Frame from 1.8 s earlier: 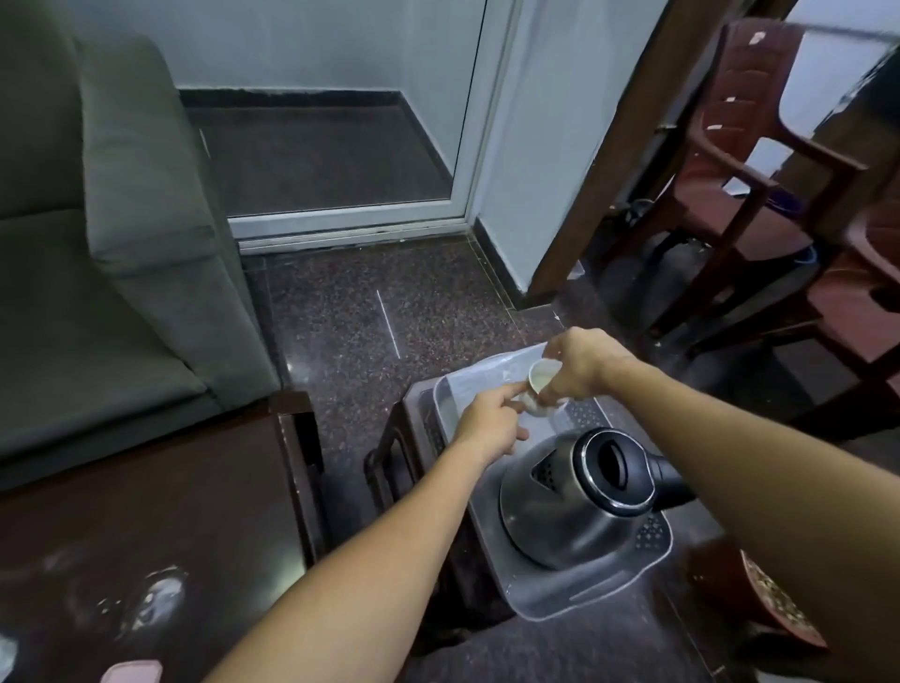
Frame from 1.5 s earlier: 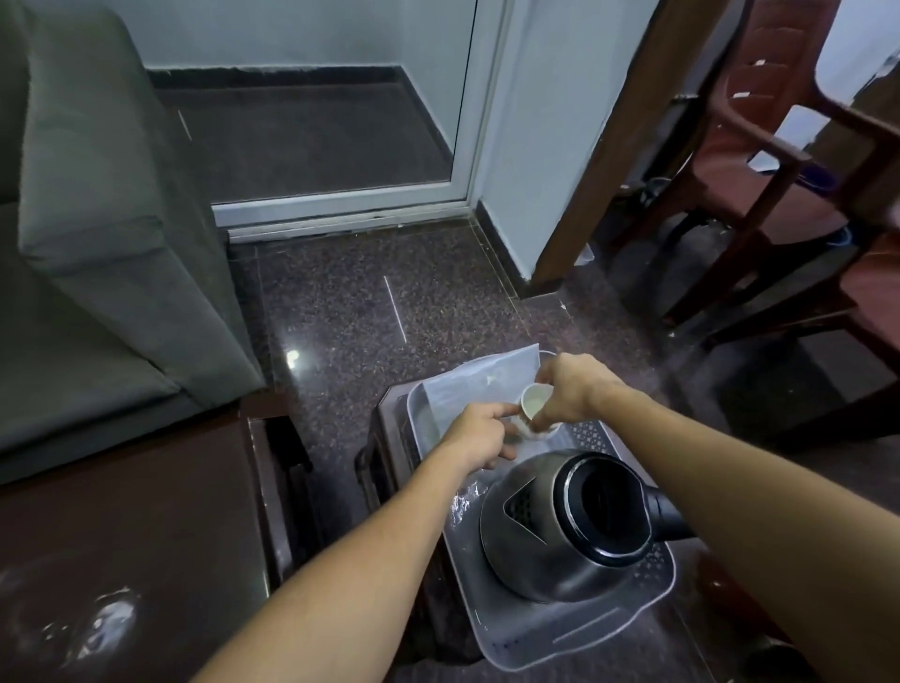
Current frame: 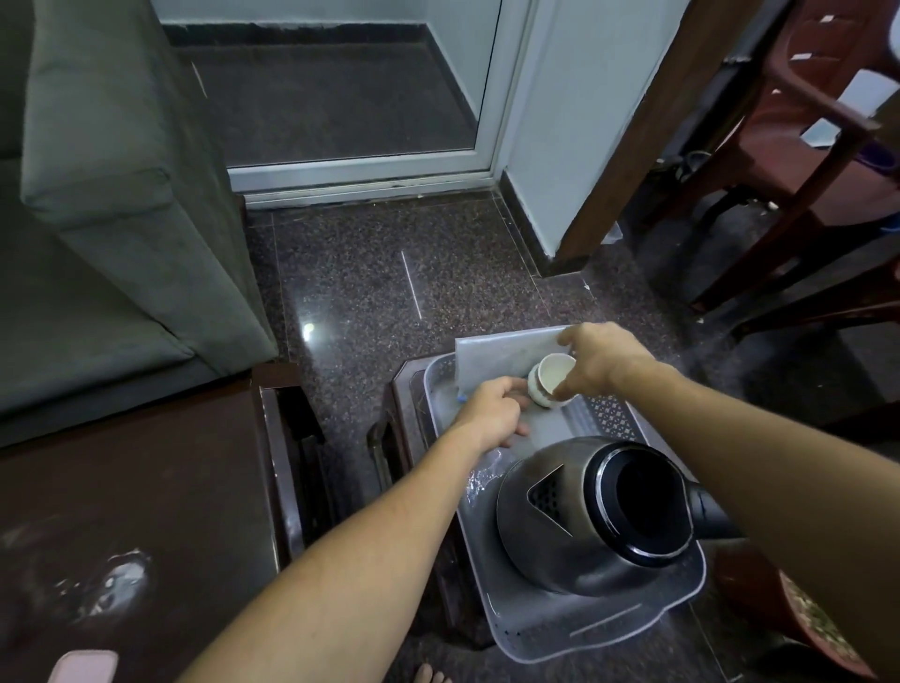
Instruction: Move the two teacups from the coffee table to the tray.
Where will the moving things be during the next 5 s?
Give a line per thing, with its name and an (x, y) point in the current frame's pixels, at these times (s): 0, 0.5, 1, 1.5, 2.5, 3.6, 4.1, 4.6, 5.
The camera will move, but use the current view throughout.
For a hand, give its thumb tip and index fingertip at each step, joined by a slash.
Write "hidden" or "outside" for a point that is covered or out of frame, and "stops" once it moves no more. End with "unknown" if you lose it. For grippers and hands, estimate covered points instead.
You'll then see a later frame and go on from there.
pale greenish-white teacup: hidden outside outside outside outside (555, 370) (578, 400) (588, 407) (565, 411)
left hand: (500, 409)/(526, 384) (235, 391)/(257, 375) outside outside outside (508, 401)/(549, 363) (534, 412)/(562, 394) (546, 419)/(576, 419) (567, 393)/(569, 412)
right hand: (552, 398)/(562, 347) (276, 361)/(287, 353) outside outside outside (547, 409)/(577, 368) (581, 431)/(604, 401) (599, 437)/(619, 404) (573, 434)/(589, 399)

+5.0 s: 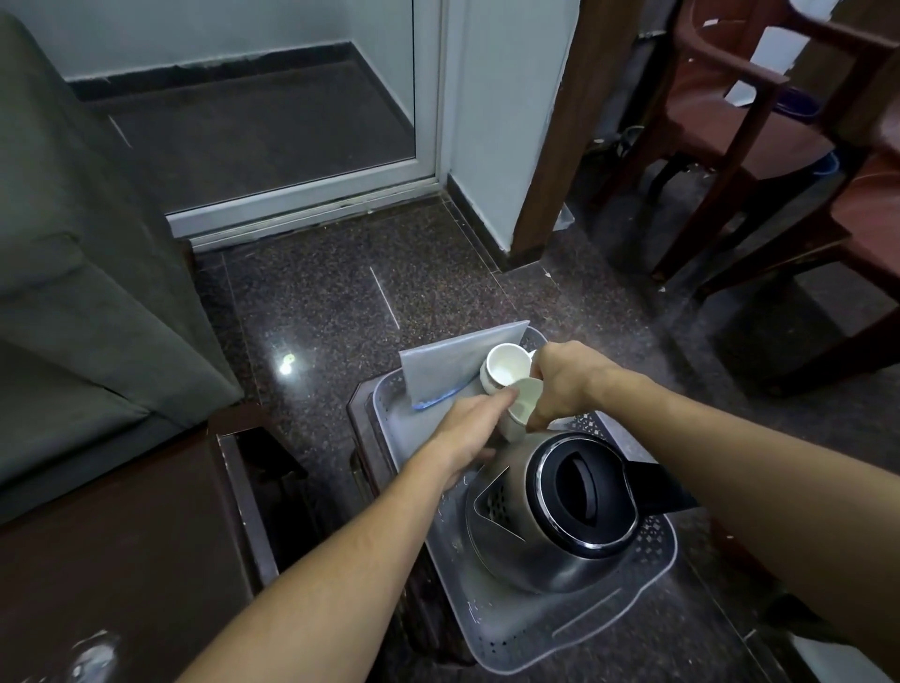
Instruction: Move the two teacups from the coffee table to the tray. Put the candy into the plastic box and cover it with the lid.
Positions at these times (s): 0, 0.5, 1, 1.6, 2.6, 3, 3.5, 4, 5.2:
left hand: (516, 389)/(524, 407) (509, 412)/(521, 413) (502, 411)/(510, 415) (70, 477)/(96, 465) outside outside outside outside outside
right hand: (526, 429)/(540, 391) (527, 430)/(533, 402) (556, 394)/(548, 397) (150, 426)/(162, 439) outside outside outside outside outside

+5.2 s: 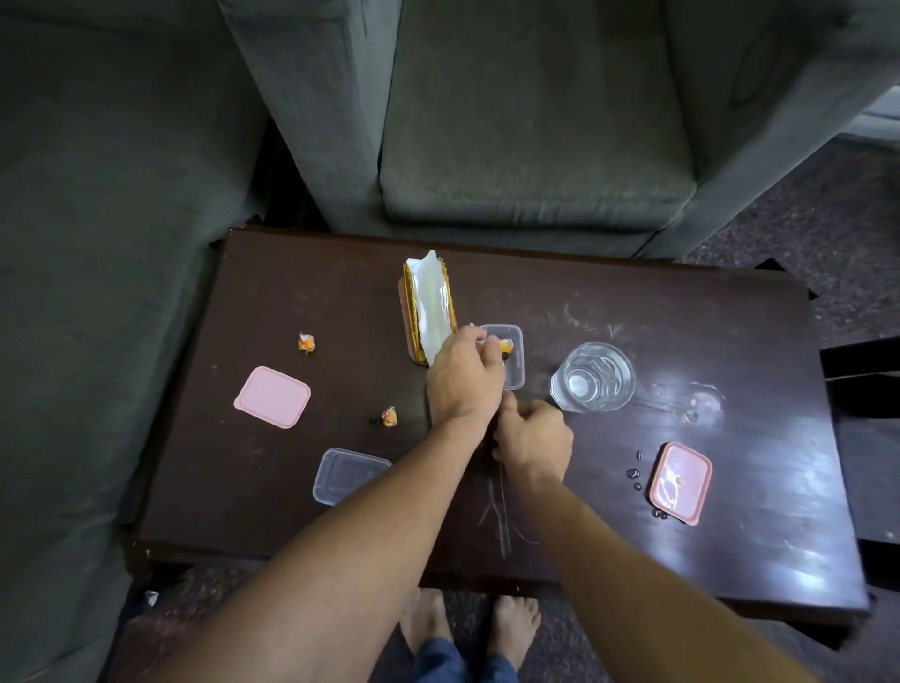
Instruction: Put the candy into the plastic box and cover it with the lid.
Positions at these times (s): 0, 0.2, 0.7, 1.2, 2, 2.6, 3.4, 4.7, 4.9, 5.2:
clear plastic box: (508, 356) (499, 357) (517, 418) (532, 454) (532, 454) (532, 454) (552, 456) (562, 472) (563, 470) (564, 465)
pink lid: (679, 482) (679, 482) (679, 482) (679, 482) (679, 482) (679, 482) (678, 458) (563, 457) stops
orange wrapped candy: (505, 346) (501, 348) (515, 402) (526, 437) (526, 437) (526, 437) (543, 436) hidden hidden hidden
orange wrapped candy: (491, 371) (497, 369) (514, 429) (531, 464) (531, 464) (538, 461) (547, 456) hidden hidden hidden
orange wrapped candy: (459, 471) (459, 471) hidden hidden (451, 463) (538, 459) (546, 473) hidden hidden hidden
left hand: (489, 336)/(486, 335) (457, 361)/(463, 357) (487, 415)/(491, 422) (458, 434)/(462, 447) (420, 494)/(433, 474) (462, 473)/(473, 465) (530, 453)/(525, 449) (542, 448)/(540, 427) (539, 438)/(540, 429) (541, 431)/(534, 418)
right hand: (506, 392)/(500, 417) (511, 376)/(498, 410) (533, 449)/(519, 474) (547, 499)/(548, 520) (461, 477)/(465, 470) (525, 458)/(539, 468) (652, 459)/(702, 460) (551, 491)/(581, 459) (550, 490)/(577, 450) (556, 480)/(580, 446)

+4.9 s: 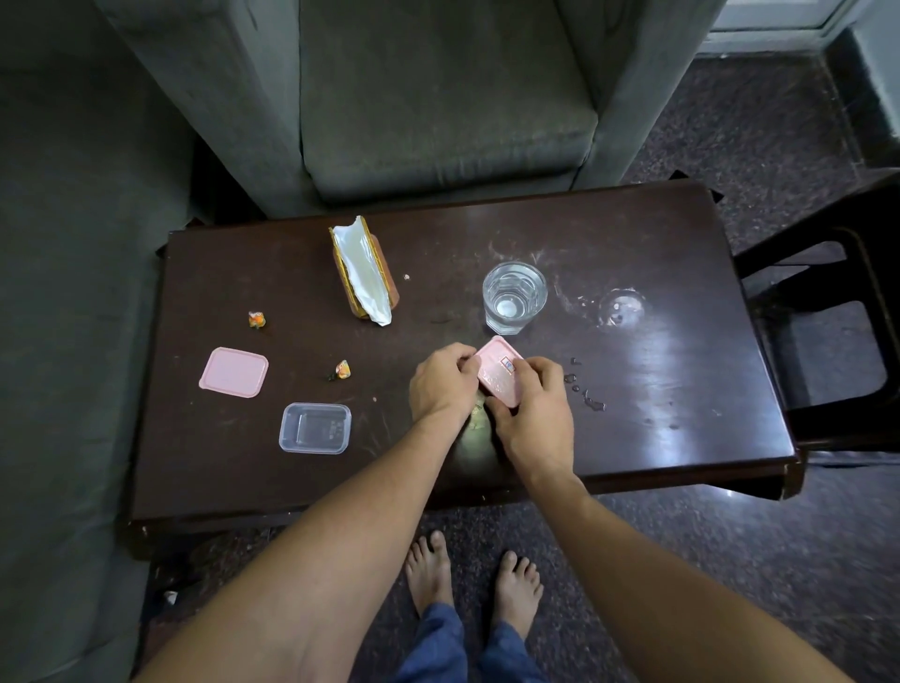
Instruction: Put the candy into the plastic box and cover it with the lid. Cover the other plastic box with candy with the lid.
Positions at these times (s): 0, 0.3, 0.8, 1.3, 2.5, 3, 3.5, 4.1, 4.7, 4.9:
clear plastic box: (499, 380) (500, 376) (499, 375) (522, 383) outside outside outside outside outside outside
pink lid: (499, 369) (500, 367) (499, 366) (522, 374) outside outside outside outside outside outside
left hand: (474, 357)/(477, 351) (476, 352)/(471, 344) (478, 355)/(478, 364) (500, 364)/(502, 370) outside outside outside outside outside (789, 93)/(762, 125)
right hand: (492, 401)/(512, 363) (495, 391)/(516, 360) (492, 400)/(511, 367) (515, 405)/(535, 370) outside outside outside outside outside (777, 151)/(763, 157)

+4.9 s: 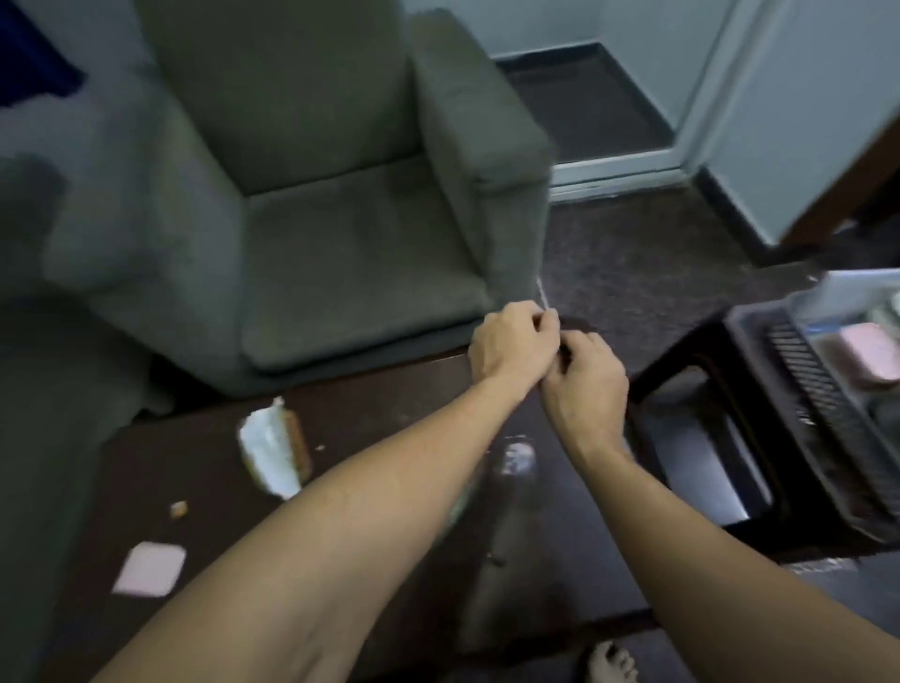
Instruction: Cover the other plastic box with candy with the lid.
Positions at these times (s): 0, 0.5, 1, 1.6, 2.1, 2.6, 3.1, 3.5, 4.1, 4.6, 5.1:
pink lid: (149, 569) (149, 569) (149, 569) (149, 569) (149, 569) (149, 569) (149, 569) (149, 569) (163, 559) (192, 548) (214, 523)
orange wrapped candy: (254, 553) (254, 553) (250, 554) (230, 551) (213, 616) (216, 615) (216, 615) (216, 615) (207, 623) stops
orange wrapped candy: (179, 508) (179, 508) (179, 508) (179, 508) (179, 508) (182, 507) (186, 505) (188, 537) (193, 591) (197, 641) (197, 642)
left hand: (552, 309)/(549, 326) (203, 453)/(220, 457) (193, 553)/(204, 549) (171, 558)/(186, 557) (156, 566)/(172, 562) (175, 499)/(154, 500) (185, 509)/(181, 500) (184, 550)/(187, 549) (105, 598)/(127, 599) (155, 582)/(114, 568) (143, 551)/(143, 545)
right hand: (555, 350)/(551, 352) (249, 479)/(247, 476) (243, 551)/(257, 545) (217, 551)/(229, 550) (188, 608)/(209, 601) (195, 566)/(210, 568) (201, 556)/(212, 533) (195, 564)/(200, 541) (192, 634)/(210, 615) (214, 598)/(220, 587) (171, 552)/(200, 521)

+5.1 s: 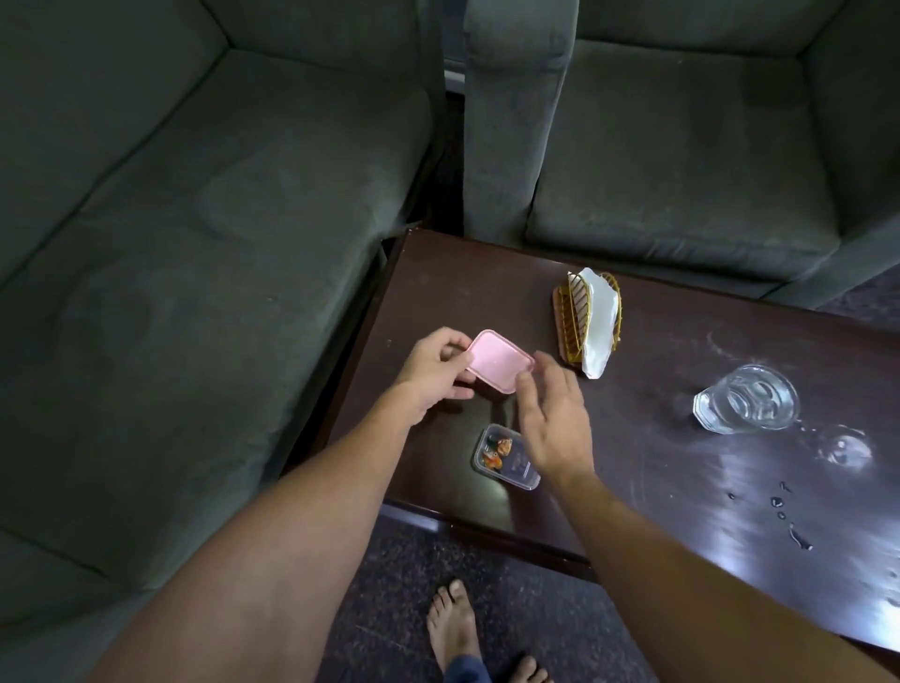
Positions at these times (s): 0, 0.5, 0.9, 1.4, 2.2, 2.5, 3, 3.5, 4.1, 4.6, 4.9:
clear plastic box: (506, 456) (506, 456) (505, 459) (503, 456) (510, 466) (509, 466) (512, 465) (661, 455) outside outside outside
pink lid: (499, 360) (539, 417) (511, 452) (505, 448) (512, 459) (511, 458) (517, 458) (682, 454) outside outside outside
left hand: (466, 355)/(472, 350) (513, 402)/(529, 392) (492, 442)/(497, 399) (490, 430)/(484, 419) (497, 446)/(486, 438) (495, 445)/(483, 460) (496, 446)/(486, 462) (650, 428)/(634, 437) outside outside outside
right hand: (526, 372)/(535, 355) (558, 409)/(538, 423) (505, 479)/(537, 419) (497, 475)/(526, 426) (505, 488)/(534, 435) (501, 490)/(530, 431) (506, 491)/(529, 429) (691, 467)/(689, 471) outside outside outside

